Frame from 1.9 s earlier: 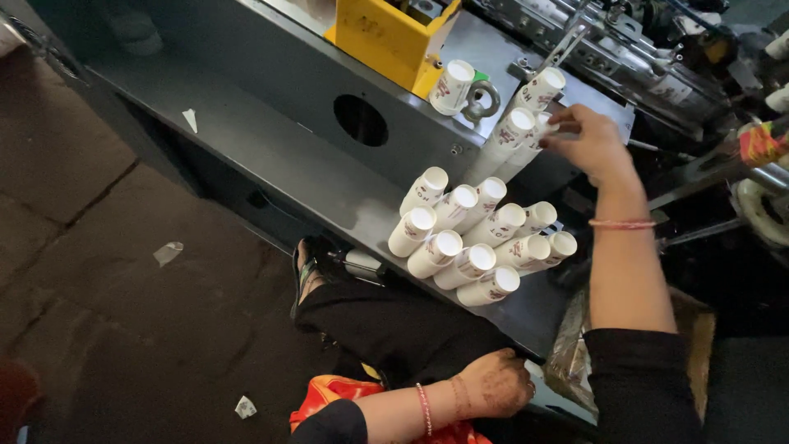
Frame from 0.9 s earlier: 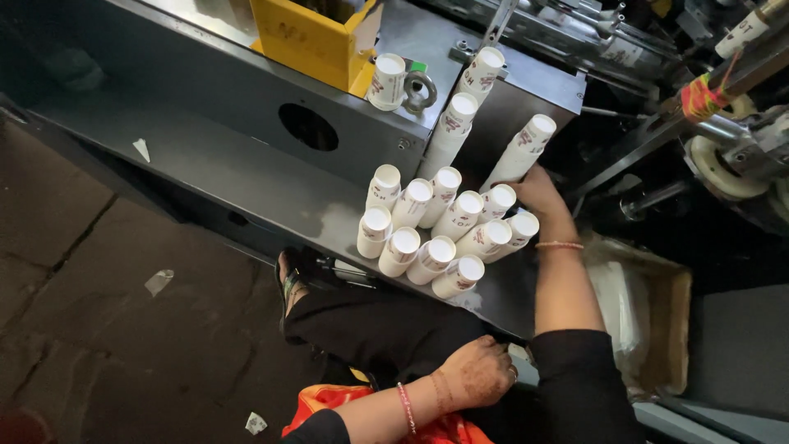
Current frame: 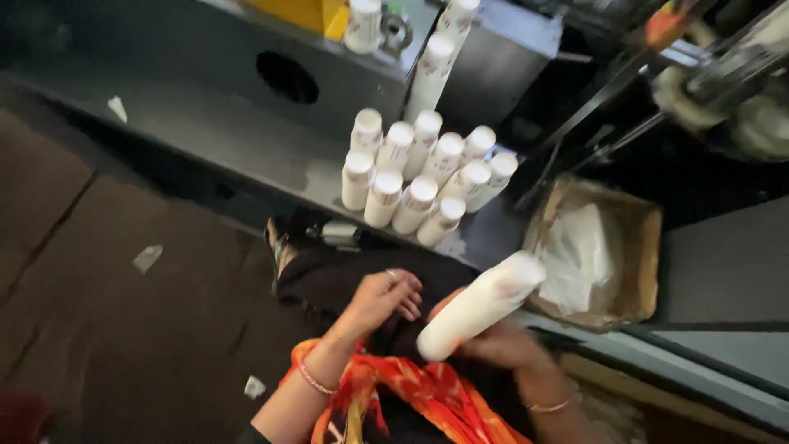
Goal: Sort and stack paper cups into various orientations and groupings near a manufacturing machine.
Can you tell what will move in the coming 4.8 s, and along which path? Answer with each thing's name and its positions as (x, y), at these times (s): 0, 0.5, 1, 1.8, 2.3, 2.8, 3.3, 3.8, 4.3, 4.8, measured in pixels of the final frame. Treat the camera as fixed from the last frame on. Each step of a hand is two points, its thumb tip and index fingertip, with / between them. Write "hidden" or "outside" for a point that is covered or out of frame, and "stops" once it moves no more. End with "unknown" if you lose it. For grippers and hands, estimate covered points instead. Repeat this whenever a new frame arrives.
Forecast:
tall stack of white paper cups: (481, 306) (410, 358) (416, 355) (420, 363) (428, 352) (432, 345) (430, 351) (434, 348) (426, 353) (411, 370)
short stack of white paper cups: hidden hidden hidden (478, 234) (458, 236) stops
left hand: (412, 286)/(422, 289) (399, 331)/(419, 340) (411, 343)/(428, 341) (426, 366)/(430, 349) (432, 364)/(429, 355) (423, 357)/(435, 348) (428, 358)/(431, 352) (426, 369)/(434, 348) (417, 364)/(432, 355) (412, 364)/(428, 352)
right hand: (450, 335)/(440, 295) (430, 385)/(415, 358) (435, 338)/(422, 310) (487, 237)/(507, 222) (453, 340)/(439, 309) (453, 330)/(447, 298) (449, 341)/(440, 310) (452, 336)/(446, 304) (479, 304)/(478, 281) (503, 228)/(522, 213)

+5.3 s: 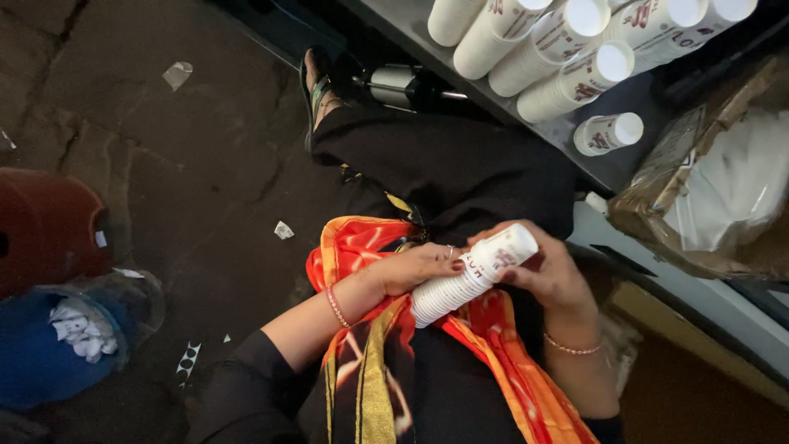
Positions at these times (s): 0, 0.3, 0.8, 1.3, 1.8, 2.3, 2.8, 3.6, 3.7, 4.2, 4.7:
tall stack of white paper cups: (472, 275) (476, 275) (450, 293) (485, 249) (526, 245) (542, 238) (497, 219) (535, 228) (545, 226) (543, 231) (537, 235)
left hand: (461, 268)/(476, 270) (463, 272)/(478, 276) (440, 299)/(458, 289) (464, 276)/(469, 235) (501, 278)/(488, 224) (505, 265)/(489, 218) (498, 249)/(481, 205) (505, 256)/(495, 224) (506, 255)/(496, 225) (503, 254)/(503, 234) (501, 247)/(503, 246)
right hand: (505, 274)/(494, 235) (501, 280)/(495, 239) (627, 167)/(684, 142) (601, 260)/(607, 214) (537, 272)/(550, 222) (544, 263)/(567, 214) (636, 209)/(692, 174) (546, 252)/(561, 202) (555, 249)/(574, 199) (571, 247)/(589, 196) (566, 247)/(578, 197)

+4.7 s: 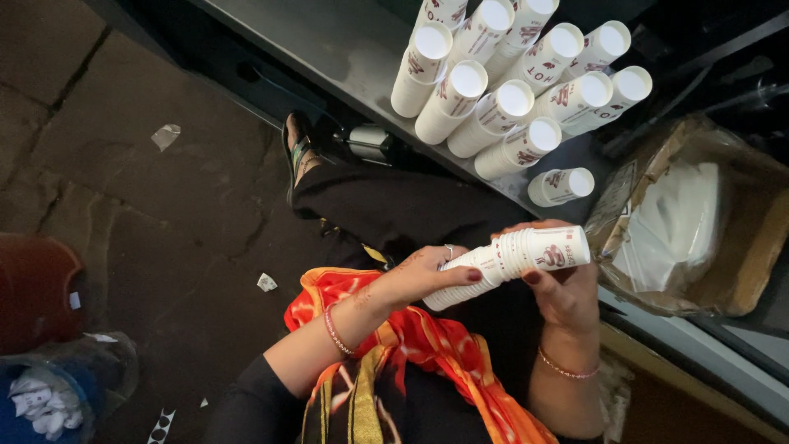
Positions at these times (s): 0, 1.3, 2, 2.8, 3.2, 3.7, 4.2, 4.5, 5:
tall stack of white paper cups: (505, 263) (529, 244) (529, 267) (552, 151) (553, 147) (554, 149) (645, 210) (535, 207) (460, 179)
left hand: (474, 275)/(478, 274) (473, 251)/(479, 259) (478, 227)/(487, 252) (478, 175)/(478, 184) (495, 173)/(489, 184) (497, 177)/(491, 186) (511, 182)/(488, 183) (492, 175)/(483, 174) (423, 165)/(419, 169)
right hand: (527, 273)/(535, 227) (551, 258)/(578, 219) (530, 295)/(545, 243) (524, 180)/(537, 128) (517, 177)/(525, 127) (519, 183)/(527, 127) (560, 202)/(597, 152) (502, 212)/(520, 177) (466, 178)/(471, 149)

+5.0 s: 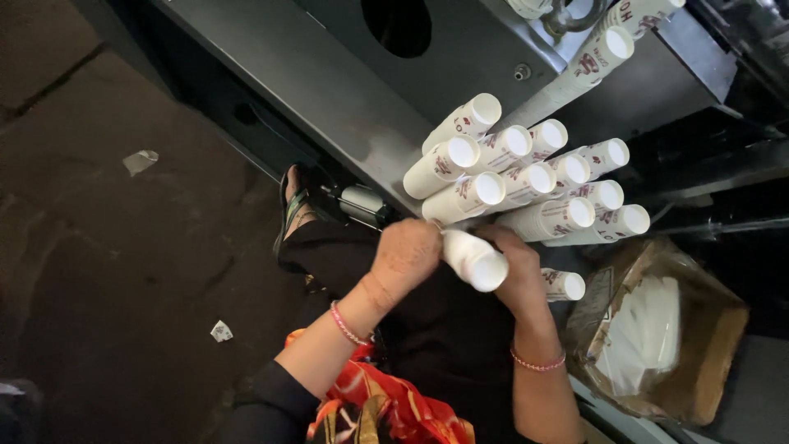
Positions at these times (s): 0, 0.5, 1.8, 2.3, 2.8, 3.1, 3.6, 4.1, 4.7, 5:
tall stack of white paper cups: (472, 258) (494, 243) (501, 233) (494, 226) stops
short stack of white paper cups: (562, 286) (562, 286) (562, 286) (545, 283) (648, 234) outside outside stops
tall stack of white paper cups: (570, 80) (570, 80) (570, 80) (570, 80) (570, 80) (570, 80) (570, 80) (589, 91) (628, 117) (740, 88)
left hand: (434, 236)/(429, 239) (453, 244)/(444, 242) (465, 254)/(458, 255) (464, 303)/(478, 288) (462, 306)/(475, 291) (463, 303)/(474, 286) (459, 300)/(470, 283) (457, 299)/(470, 284) (460, 298)/(473, 283) (453, 297)/(466, 281)
right hand: (474, 254)/(482, 230) (490, 261)/(498, 239) (538, 242)/(545, 236) (548, 285)/(568, 275) (612, 241)/(699, 239) outside outside (574, 91)/(603, 62) (577, 151)/(586, 126) (637, 135)/(660, 108)

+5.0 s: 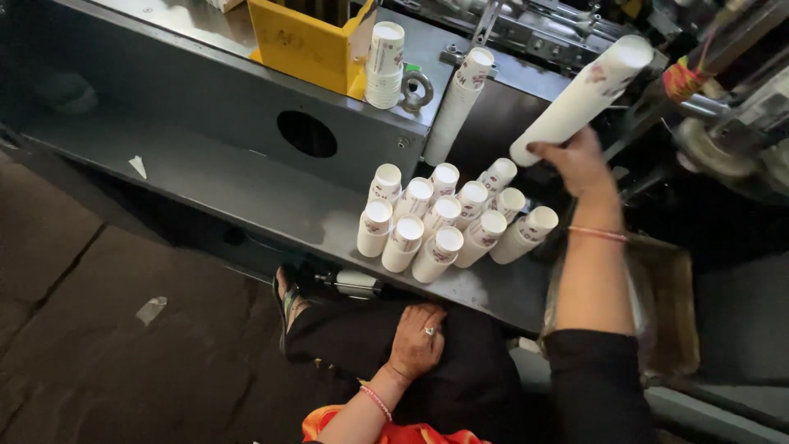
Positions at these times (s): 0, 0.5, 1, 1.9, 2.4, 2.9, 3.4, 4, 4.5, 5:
tall stack of white paper cups: (579, 101) (493, 278) (495, 271) (554, 259) (516, 288) (505, 295) stops
long stack of white paper cups: hidden hidden hidden hidden hidden outside outside outside (487, 301) (511, 293)
left hand: (438, 329)/(443, 311) (433, 328)/(438, 314) (441, 313)/(449, 298) (454, 304)/(463, 288) (470, 299)/(474, 291) (473, 282)/(480, 271) (478, 283)/(483, 273) (478, 279)/(488, 279) (402, 268)/(419, 260) (466, 310)/(452, 292)
right hand: (530, 153)/(539, 129) (484, 308)/(486, 270) (482, 301)/(482, 274) (523, 277)/(537, 251) (500, 304)/(522, 288) (726, 212)/(761, 174) outside outside (558, 316)/(557, 291) (526, 328)/(532, 274)

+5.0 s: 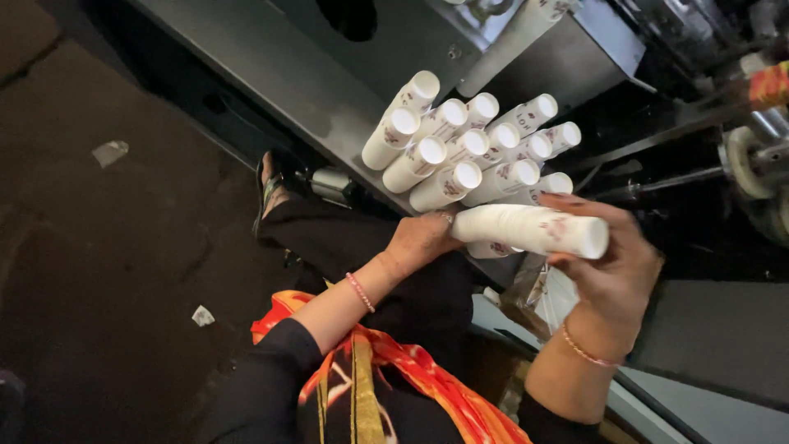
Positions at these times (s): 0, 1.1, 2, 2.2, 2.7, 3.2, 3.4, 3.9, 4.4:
long stack of white paper cups: (528, 229) (518, 215) (534, 246) (531, 245) (500, 213) (494, 212) (496, 211) (506, 204) (528, 204)
left hand: (463, 240)/(454, 220) (443, 239)/(462, 222) (438, 234)/(446, 219) (439, 230)/(450, 211) (428, 229)/(439, 213) (437, 234)/(457, 214) (440, 236)/(459, 215) (445, 236)/(461, 221) (440, 235)/(456, 221)
right hand: (549, 260)/(571, 211) (488, 229)/(510, 195) (507, 264)/(526, 231) (518, 265)/(545, 224) (487, 227)/(512, 194) (485, 229)/(508, 197) (485, 229)/(510, 195) (497, 223)/(528, 186) (506, 218)/(536, 184)

